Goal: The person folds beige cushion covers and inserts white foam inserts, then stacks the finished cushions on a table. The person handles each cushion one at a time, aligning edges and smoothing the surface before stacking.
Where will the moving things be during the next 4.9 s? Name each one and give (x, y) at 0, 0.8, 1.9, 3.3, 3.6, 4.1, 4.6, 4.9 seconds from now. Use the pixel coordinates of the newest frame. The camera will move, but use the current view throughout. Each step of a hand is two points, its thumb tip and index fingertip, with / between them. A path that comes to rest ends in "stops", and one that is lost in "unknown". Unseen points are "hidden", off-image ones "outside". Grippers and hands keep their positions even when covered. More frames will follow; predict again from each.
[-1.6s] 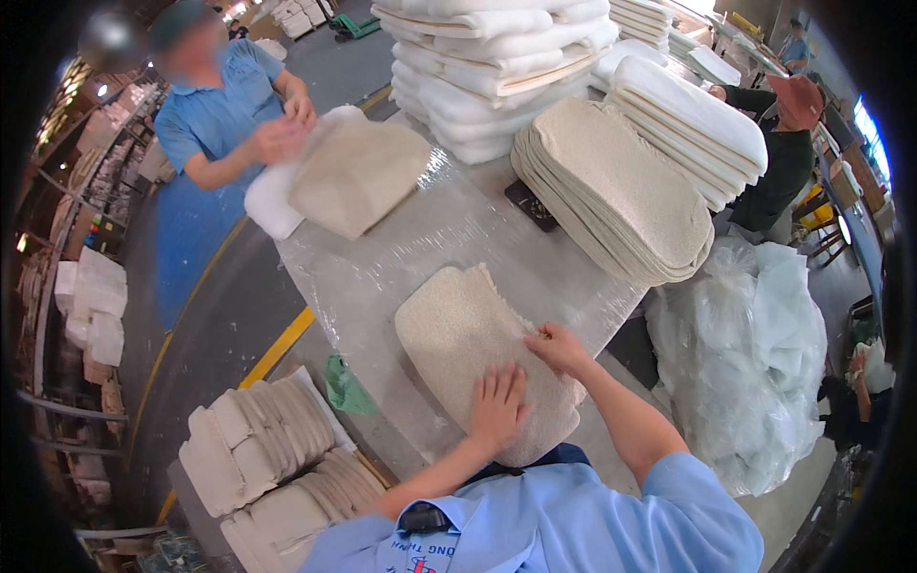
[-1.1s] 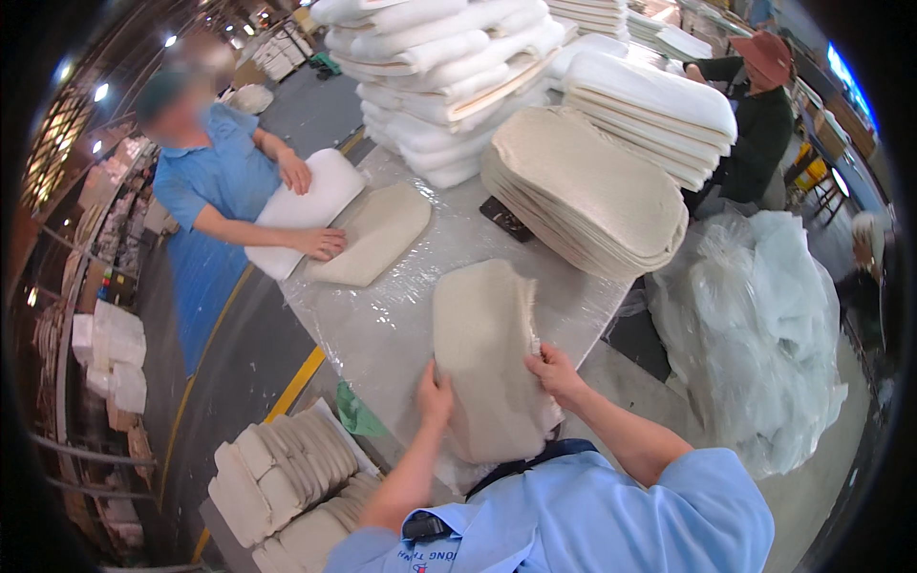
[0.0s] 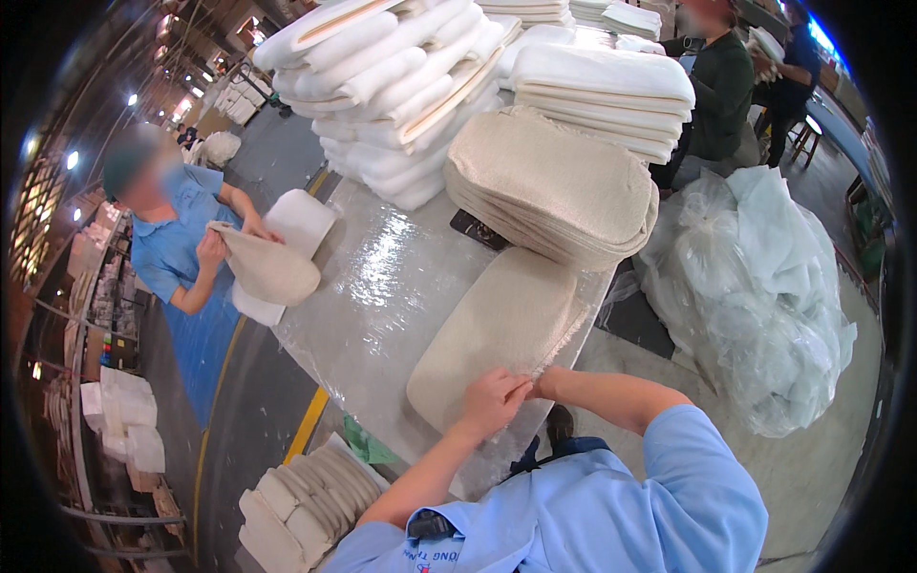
beige fabric cushion: (494, 337) (506, 344) (508, 350) (509, 350) (488, 339) (486, 357) (498, 355) (491, 350)
left hand: (514, 385)/(522, 369) (479, 349)/(465, 324) (521, 290)/(523, 272) (537, 292)/(530, 259) (541, 379)/(528, 340) (481, 435)/(465, 409) (421, 413)/(437, 407) (429, 406)/(440, 400)
right hand: (515, 392)/(510, 379) (514, 363)/(509, 349) (517, 369)/(509, 353) (562, 389)/(561, 368) (550, 309)/(544, 285) (524, 299)/(517, 267) (479, 368)/(470, 328) (482, 437)/(455, 419)

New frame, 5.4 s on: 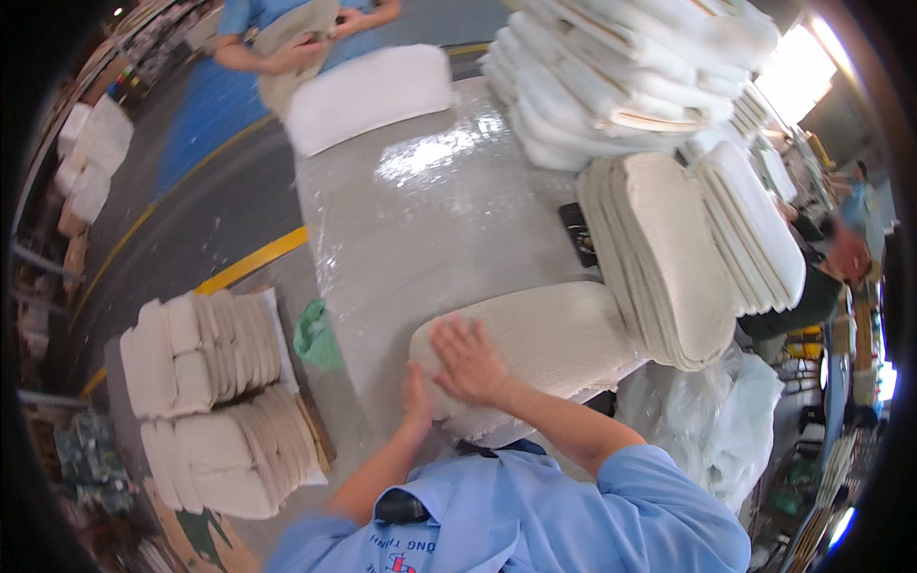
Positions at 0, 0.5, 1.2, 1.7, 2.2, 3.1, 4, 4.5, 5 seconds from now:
beige fabric cushion: (519, 352) (506, 351) (516, 361) (536, 361) (475, 412) (450, 444) (444, 444) (439, 444) (448, 437)
left hand: (410, 357)/(425, 355) (414, 370)/(431, 362) (462, 389)/(460, 384) (509, 400)/(504, 393) (361, 363)/(365, 349) (336, 414)/(344, 394) (415, 423)/(423, 401) (426, 393)/(414, 381) (438, 381)/(426, 373)
right hand: (437, 374)/(436, 331) (554, 340)/(573, 306) (464, 352)/(484, 313) (518, 323)/(545, 293) (474, 419)/(466, 388) (540, 437)/(537, 422) (472, 442)/(483, 428) (500, 403)/(501, 390) (489, 393)/(492, 386)

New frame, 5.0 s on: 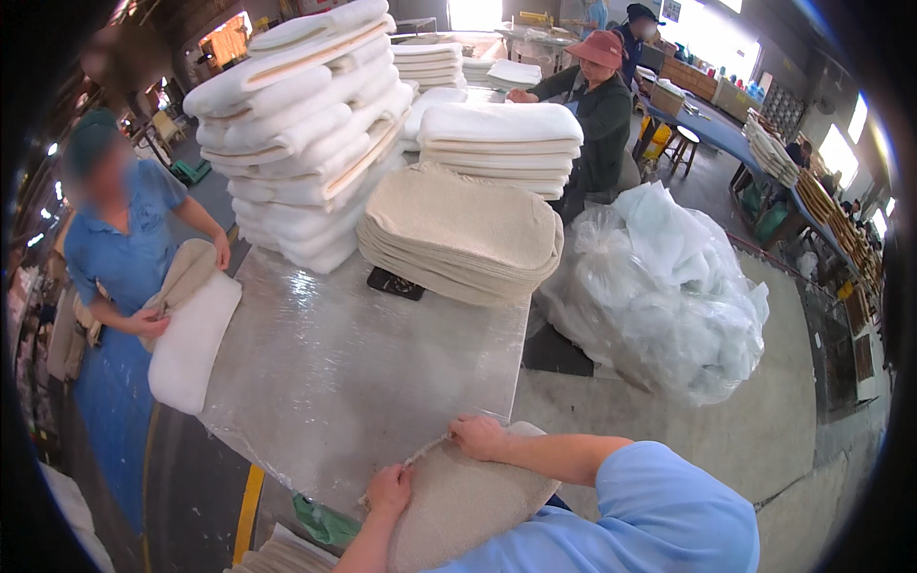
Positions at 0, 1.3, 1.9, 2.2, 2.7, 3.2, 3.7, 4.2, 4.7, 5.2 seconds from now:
beige fabric cushion: (466, 494) (460, 490) (436, 479) (433, 459) (441, 448) (432, 455) (434, 450) (431, 449) (427, 453) (450, 487)
left hand: (415, 468)/(405, 472) (390, 516)/(374, 515) (360, 496)/(347, 502) (355, 472)/(338, 474) (353, 477)/(340, 480) (354, 478)/(339, 480) (429, 480)/(408, 452) (430, 477)/(406, 451) (373, 497)/(336, 487) (370, 516)/(346, 508)
right hand: (453, 440)/(452, 434) (499, 444)/(513, 435) (474, 417)/(489, 403) (459, 390)/(470, 368) (403, 527)/(382, 486) (450, 395)/(452, 353) (439, 466)/(425, 423) (428, 434)/(426, 392) (478, 409)/(491, 372) (495, 445)/(504, 409)

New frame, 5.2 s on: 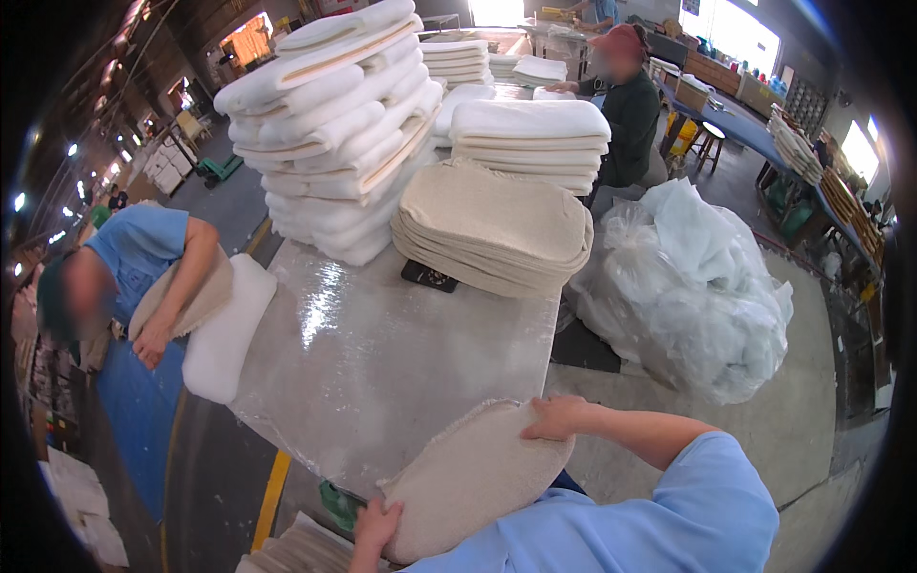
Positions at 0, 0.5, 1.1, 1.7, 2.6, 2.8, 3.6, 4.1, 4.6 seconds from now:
beige fabric cushion: (476, 477) (472, 482) (477, 483) (478, 480) (459, 423) (464, 427) (463, 422) (457, 421) (457, 416)
left hand: (396, 504)/(372, 496) (453, 508)/(437, 485) (418, 499)/(401, 483) (450, 494)/(430, 474) (386, 436)/(360, 441) (383, 425)/(367, 439) (380, 426)/(373, 442) (382, 425)/(365, 421) (447, 438)/(423, 409)
right hand: (522, 436)/(532, 401) (495, 491)/(478, 461) (505, 440)/(499, 413) (507, 456)/(505, 425) (495, 371)/(518, 343) (497, 363)/(521, 346) (449, 430)/(440, 395) (491, 363)/(493, 327) (498, 400)/(495, 364)

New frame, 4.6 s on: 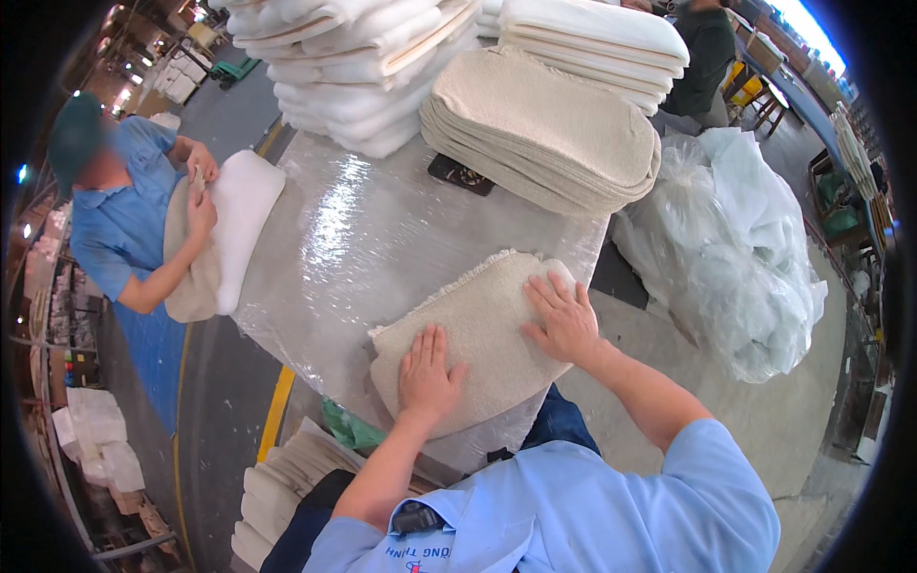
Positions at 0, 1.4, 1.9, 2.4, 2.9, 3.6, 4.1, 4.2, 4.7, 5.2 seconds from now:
beige fabric cushion: (477, 341) (466, 314) (469, 350) (486, 420) (495, 420) (492, 413) stops
left hand: (463, 364)/(439, 328) (349, 316)/(338, 290) (354, 357)/(337, 326) (389, 452)/(388, 438) (467, 383)/(456, 364) (482, 432)/(473, 404) stops
right hand: (525, 329)/(528, 286) (558, 367)/(573, 334) (581, 352)/(592, 316) (566, 363)/(567, 351) (512, 348)/(508, 337) (491, 435)/(486, 400) (496, 440)/(487, 402) (496, 440)/(487, 403) (488, 434)/(480, 400) (487, 432)/(480, 398)

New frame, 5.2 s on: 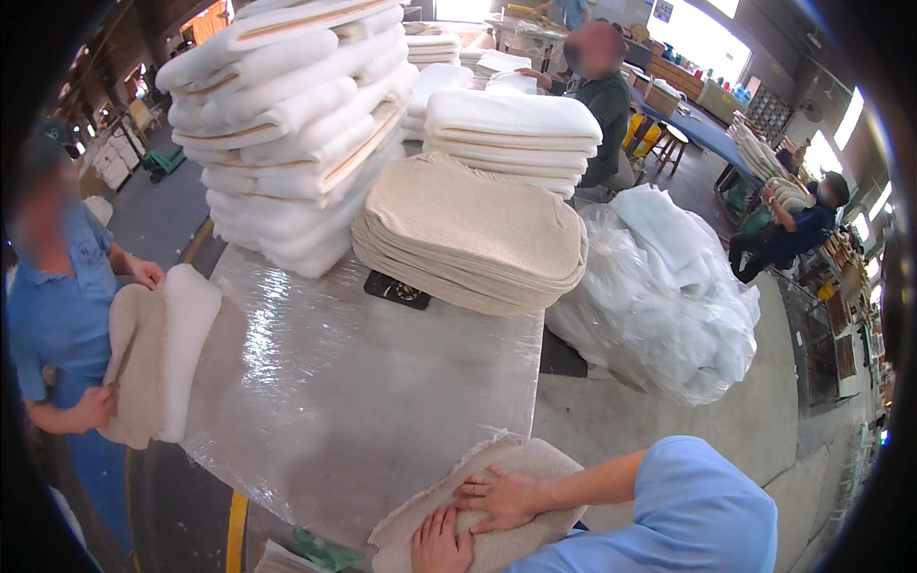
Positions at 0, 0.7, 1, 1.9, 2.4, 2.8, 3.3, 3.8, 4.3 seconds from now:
beige fabric cushion: (477, 509) (474, 510) (479, 512) (477, 505) (481, 501) (489, 504) (414, 459) (423, 449) (422, 448)
left hand: (467, 531)/(449, 508) (392, 558)/(381, 542) (404, 552)/(382, 546) (389, 537)/(380, 538) unknown
right hand: (474, 531)/(456, 502) (514, 479)/(503, 456) (512, 479)/(505, 456) (506, 446)/(507, 425) (502, 467)/(532, 430) (499, 454)/(527, 431) (391, 389)/(385, 348) (393, 476)/(376, 426) (389, 441)/(374, 396)

